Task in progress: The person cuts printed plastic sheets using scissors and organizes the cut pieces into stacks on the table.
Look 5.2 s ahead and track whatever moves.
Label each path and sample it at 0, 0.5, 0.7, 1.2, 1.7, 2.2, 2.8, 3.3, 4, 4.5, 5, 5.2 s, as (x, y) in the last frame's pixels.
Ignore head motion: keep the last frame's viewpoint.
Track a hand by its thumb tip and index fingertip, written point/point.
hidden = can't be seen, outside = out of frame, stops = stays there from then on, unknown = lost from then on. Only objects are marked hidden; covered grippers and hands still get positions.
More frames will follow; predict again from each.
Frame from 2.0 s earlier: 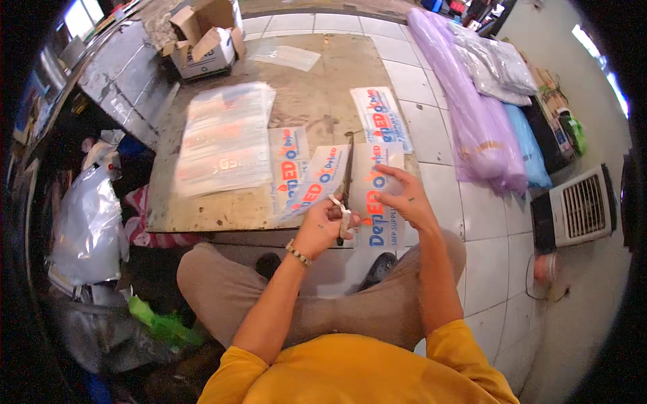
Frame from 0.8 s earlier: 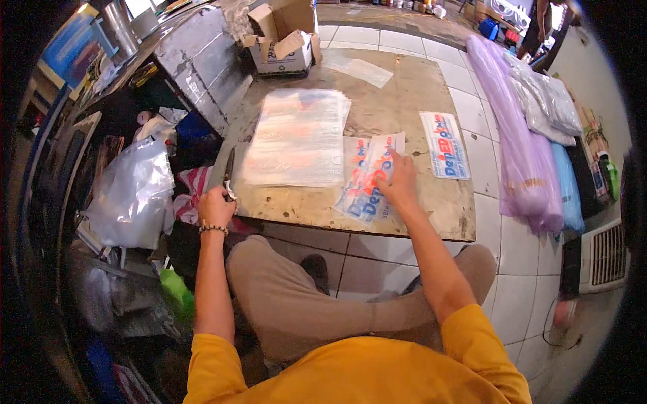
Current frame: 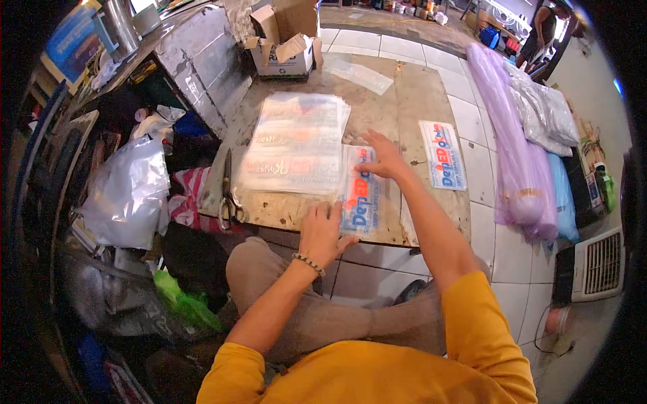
scissors with white-wrapped handle: (227, 194) (227, 194) (227, 194) (227, 194) (227, 194) (227, 194) (227, 194) (227, 194) (227, 194) (227, 184) (245, 231) (316, 303)
printed DepED plastic strip: (360, 189) (361, 191) (358, 191) (362, 190) (428, 166) (438, 160) stops
printed DepED plastic sheet: hidden hidden hidden hidden hidden hidden (295, 144) (286, 146) (386, 183) (399, 217) (400, 216) (399, 210)
left hand: (351, 237)/(337, 204) (351, 239)/(336, 205) (348, 235)/(334, 201) (348, 231)/(333, 199) (347, 229)/(333, 196) (349, 228)/(337, 195) (343, 233)/(335, 214) (311, 219)/(302, 216) (243, 199)/(233, 196) (233, 212)/(220, 195) (259, 265)/(242, 233) (318, 336)/(310, 298)
right hand: (357, 166)/(361, 135) (356, 173)/(355, 148) (355, 172)/(353, 147) (358, 167)/(357, 146) (433, 131)/(426, 122) (426, 133)/(426, 114) (313, 196)/(310, 168) (308, 183)/(309, 177) (453, 193)/(450, 195) (443, 237)/(455, 227) (384, 251)/(388, 242) (382, 239)/(389, 231)

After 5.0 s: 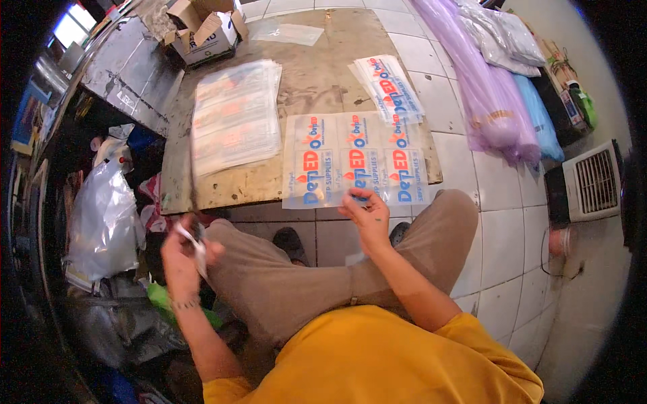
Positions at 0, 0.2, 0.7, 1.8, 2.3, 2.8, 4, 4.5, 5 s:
scissors with white-wrapped handle: (195, 217) (281, 272) (325, 229) (326, 220) (326, 211) (328, 199) (322, 171) (324, 162) (290, 237)
printed DepED plastic sheet: (354, 160) (349, 153) (349, 149) (348, 154) (347, 155) (349, 158) (345, 159) (371, 161) (377, 159)
left hand: (219, 247)/(197, 220) (293, 306)/(279, 268) (341, 271)/(324, 238) (341, 257)/(325, 231) (342, 246)/(322, 221) (341, 235)/(324, 211) (336, 192)/(330, 187) (339, 181)/(332, 174) (301, 276)/(292, 242)
right hand: (346, 200)/(350, 190) (339, 188)/(347, 179) (337, 186)/(348, 173) (335, 196)/(352, 170) (337, 201)/(351, 175) (340, 203)/(355, 174) (345, 211)/(354, 177) (345, 212)/(356, 178) (391, 204)/(403, 190)

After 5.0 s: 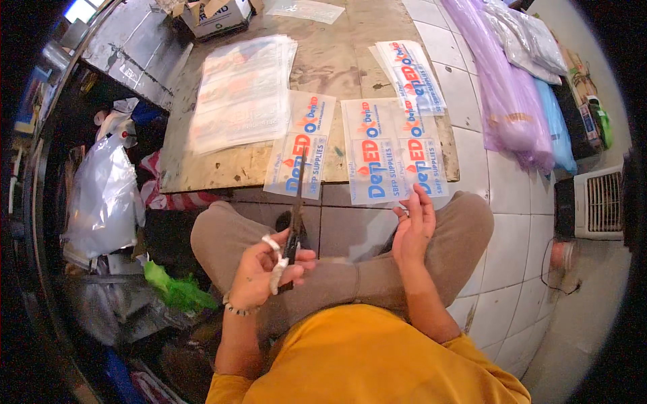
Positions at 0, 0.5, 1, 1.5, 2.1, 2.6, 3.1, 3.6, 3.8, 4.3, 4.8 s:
scissors with white-wrapped handle: (294, 227) (339, 241) (358, 218) (356, 221) (355, 214) (356, 201) (360, 187) (359, 176) (361, 165) (364, 138) (366, 189)
printed DepED plastic sheet: (393, 149) (376, 140) (378, 143) (382, 144) (375, 150) (371, 152) (366, 150) (372, 146) (374, 147) (392, 147) (399, 155)
left hand: (303, 270)/(295, 232) (340, 290)/(330, 251) (364, 265)/(348, 225) (360, 266)/(347, 230) (361, 255)/(344, 222) (363, 243)/(344, 213) (368, 225)/(352, 200) (372, 208)/(354, 185) (371, 193)/(362, 181) (373, 155)/(367, 153) (366, 216)/(363, 196)
right hand: (404, 199)/(417, 185) (379, 178)/(388, 163) (376, 185)/(385, 168) (372, 186)/(382, 170) (375, 189)/(386, 172) (372, 195)/(385, 174) (371, 196)/(383, 175) (373, 199)/(382, 177) (373, 200)/(384, 176) (373, 200)/(384, 177) (382, 200)/(394, 178)

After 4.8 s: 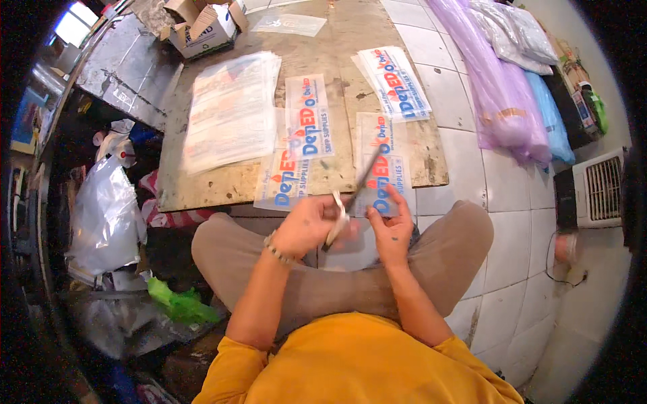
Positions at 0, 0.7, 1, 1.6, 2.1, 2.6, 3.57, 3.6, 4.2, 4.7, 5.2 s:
scissors with white-wrapped handle: (351, 200) (180, 167) (178, 170) (180, 174) (182, 179) stops
printed DepED plastic sheet: (384, 164) (393, 82) (400, 82) (392, 79) (393, 81) (393, 81) hidden hidden hidden hidden hidden
printed DepED plastic strip: (309, 117) (309, 117) (309, 117) (309, 117) (306, 128) (295, 166) (399, 90) (403, 91) (395, 84) stops
left hand: (353, 226)/(352, 206) (193, 186)/(181, 182) (186, 190)/(175, 186) (196, 192)/(185, 186) (271, 200)/(253, 186) (282, 203)/(269, 191) (314, 231)/(310, 217) (315, 231)/(312, 218) (237, 159)/(236, 144) (221, 149)/(216, 145) (194, 157)/(174, 148)
right hand: (371, 209)/(383, 186) (404, 111)/(407, 95) (406, 107)/(416, 94) (390, 118)/(401, 101) (310, 174)/(314, 142) (305, 230)/(303, 193) (403, 81)/(404, 60) (408, 82)/(409, 63) (305, 148)/(295, 125) (258, 133)/(255, 129) (255, 128)/(259, 124)

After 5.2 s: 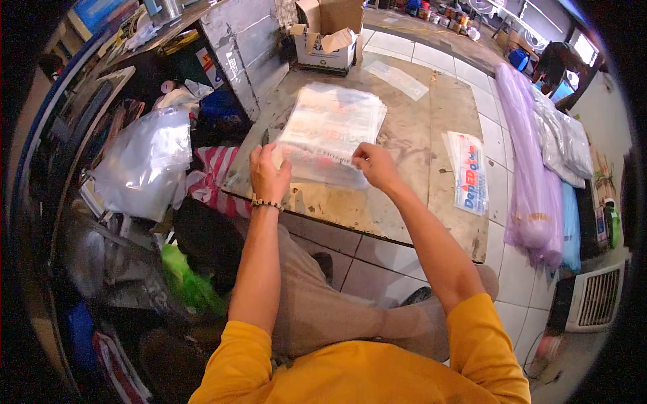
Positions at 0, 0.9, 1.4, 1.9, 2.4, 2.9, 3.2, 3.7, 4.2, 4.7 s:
scissors with white-wrapped handle: (265, 139) (265, 139) (265, 139) (262, 163) (306, 270) (383, 281) (388, 274) (386, 280) (393, 272) (398, 268)
printed DepED plastic sheet: (329, 129) (426, 216) (423, 219) stops
left hand: (286, 159)/(269, 142) (375, 216)/(366, 188) (351, 196)/(342, 176) (270, 191)/(257, 175) (313, 298)/(296, 260) (375, 327)/(367, 295) (381, 319)/(371, 285) (377, 320)/(370, 288) (385, 310)/(374, 279) (393, 307)/(381, 279)
right hand: (353, 162)/(357, 159) (477, 256)/(479, 254) (431, 264)/(470, 254) (422, 271)/(467, 260) (404, 249)/(408, 239) (402, 245)/(408, 238) (401, 248)/(407, 240) (397, 250)/(407, 238) (397, 254)/(414, 234) (400, 254)/(418, 234)

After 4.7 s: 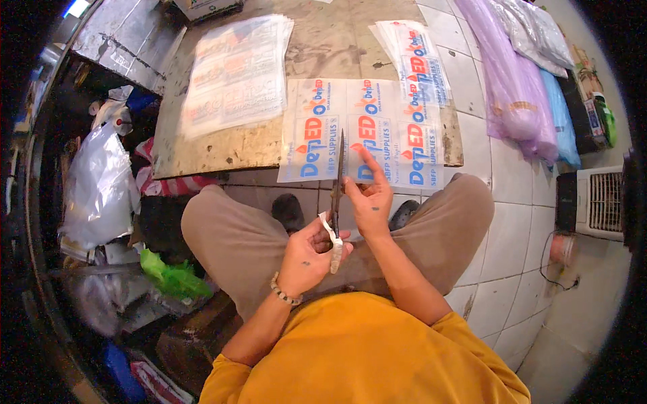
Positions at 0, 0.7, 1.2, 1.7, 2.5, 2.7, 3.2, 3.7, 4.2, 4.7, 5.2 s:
scissors with white-wrapped handle: (337, 200) (335, 188) (338, 119) (303, 187) (352, 218) (352, 219) (350, 221) (356, 202) (365, 116) (267, 136) (179, 127)
printed DepED plastic sheet: (362, 132) (360, 132) (367, 127) (397, 136) (366, 136) (367, 136) (368, 134) (366, 138) (392, 141) (407, 138) (397, 139)
left hand: (350, 247)/(333, 214) (349, 233)/(331, 201) (355, 138)/(347, 131) (309, 241)/(296, 186) (358, 270)/(346, 232) (359, 270)/(348, 232) (357, 272)/(346, 235) (361, 250)/(345, 211) (385, 153)/(376, 142) (273, 174)/(261, 143) (185, 148)/(173, 138)
right hand: (346, 179)/(363, 148) (344, 183)/(360, 152) (341, 187)/(357, 155) (393, 185)/(409, 167) (365, 178)/(372, 159) (365, 178)/(373, 159) (366, 178)/(375, 158) (363, 186)/(374, 158) (361, 193)/(371, 170) (382, 186)/(393, 170) (410, 183)/(419, 175)

